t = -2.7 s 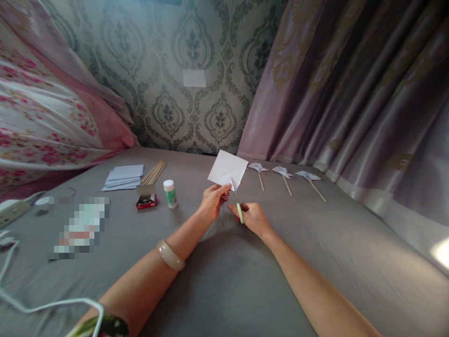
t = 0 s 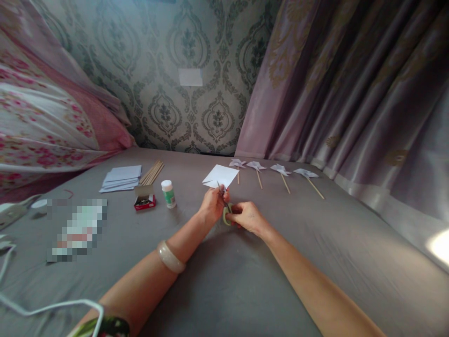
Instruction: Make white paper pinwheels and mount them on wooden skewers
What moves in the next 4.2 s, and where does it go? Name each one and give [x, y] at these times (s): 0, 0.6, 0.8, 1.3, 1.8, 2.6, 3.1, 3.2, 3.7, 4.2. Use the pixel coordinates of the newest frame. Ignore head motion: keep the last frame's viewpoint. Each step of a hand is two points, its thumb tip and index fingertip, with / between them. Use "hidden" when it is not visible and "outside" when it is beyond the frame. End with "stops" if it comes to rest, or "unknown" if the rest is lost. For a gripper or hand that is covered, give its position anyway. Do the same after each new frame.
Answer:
white paper square: [220, 177] [223, 173] [224, 174] [226, 177] [230, 179] [241, 194] [242, 208] [241, 210] stops
green-handled scissors: [225, 205] [255, 212] [292, 223] [345, 243] [345, 246] [349, 249] stops
left hand: [227, 183]/[224, 187] [227, 185]/[222, 185] [228, 187]/[223, 186] [227, 188]/[223, 188] [229, 192]/[228, 189] [233, 200]/[234, 198] [232, 204]/[227, 206] [233, 207]/[227, 207] [230, 211]/[226, 207] [230, 212]/[229, 209]
right hand: [227, 217]/[228, 219] [257, 220]/[260, 222] [293, 229]/[298, 232] [345, 248]/[354, 260] [345, 250]/[353, 262] [250, 197]/[251, 193] [250, 208]/[250, 195] [250, 210]/[248, 200] [251, 213]/[249, 211] [251, 217]/[241, 217]

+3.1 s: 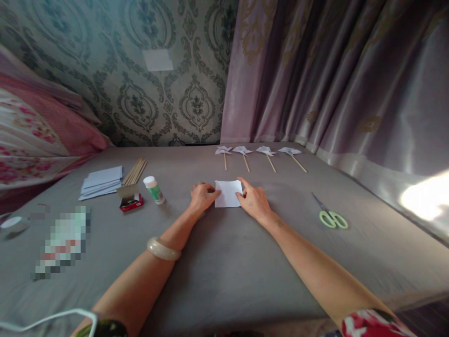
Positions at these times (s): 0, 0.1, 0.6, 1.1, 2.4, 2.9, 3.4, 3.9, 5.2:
green and white glue stick: [154, 190] [154, 190] [154, 190] [154, 190] [158, 191] [205, 191] [227, 185] [235, 174] [232, 186]
left hand: [220, 192]/[215, 194] [221, 194]/[215, 195] [219, 198]/[215, 196] [219, 200]/[218, 196] [166, 191]/[160, 190] [215, 198]/[211, 195] [230, 186]/[227, 181] [221, 190]/[220, 187] [224, 206]/[228, 207]
right hand: [238, 193]/[237, 180] [238, 195]/[236, 185] [239, 197]/[237, 196] [239, 200]/[230, 202] [231, 193]/[231, 198] [226, 195]/[224, 187] [227, 194]/[227, 183] [243, 176]/[243, 176] [226, 183]/[232, 183]

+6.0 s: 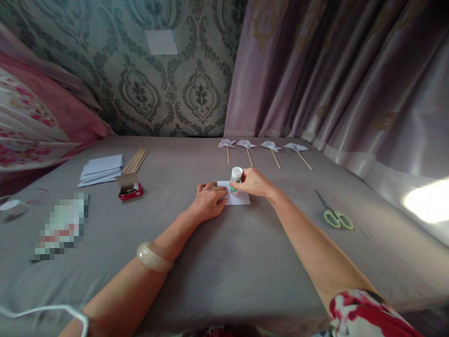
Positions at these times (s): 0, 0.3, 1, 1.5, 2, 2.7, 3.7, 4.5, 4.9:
green and white glue stick: [236, 180] [236, 180] [242, 171] [236, 178] [235, 178] [235, 177] [240, 171] [237, 178] [236, 177]
left hand: [225, 200]/[231, 196] [225, 200]/[231, 196] [216, 180]/[209, 198] [228, 199]/[230, 201] [228, 201]/[233, 200] stops
right hand: [231, 184]/[238, 186] [233, 186]/[239, 188] [236, 174]/[241, 177] [230, 182]/[236, 183] [229, 187]/[235, 188] [230, 187]/[233, 188] [233, 181]/[237, 183] [231, 188]/[234, 189] [230, 188]/[233, 188]

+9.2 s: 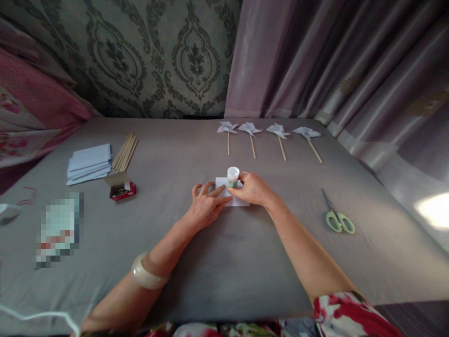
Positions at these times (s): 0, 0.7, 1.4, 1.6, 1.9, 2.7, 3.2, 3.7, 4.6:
green and white glue stick: [232, 178] [278, 146] [227, 149] [188, 161] [165, 176] [147, 173] stops
left hand: [225, 203]/[233, 201] [231, 180]/[227, 171] [241, 162]/[232, 150] [200, 170]/[193, 163] [173, 182]/[167, 178] [154, 180]/[148, 178] [154, 186]/[142, 185] [162, 191]/[160, 193] [220, 209]/[222, 206]
right hand: [229, 188]/[231, 186] [267, 146]/[258, 145] [256, 150]/[234, 170] [245, 169]/[243, 173] [242, 195]/[249, 191] [237, 201]/[243, 187] [236, 201]/[241, 198] [239, 199]/[242, 199] [236, 201]/[237, 199]

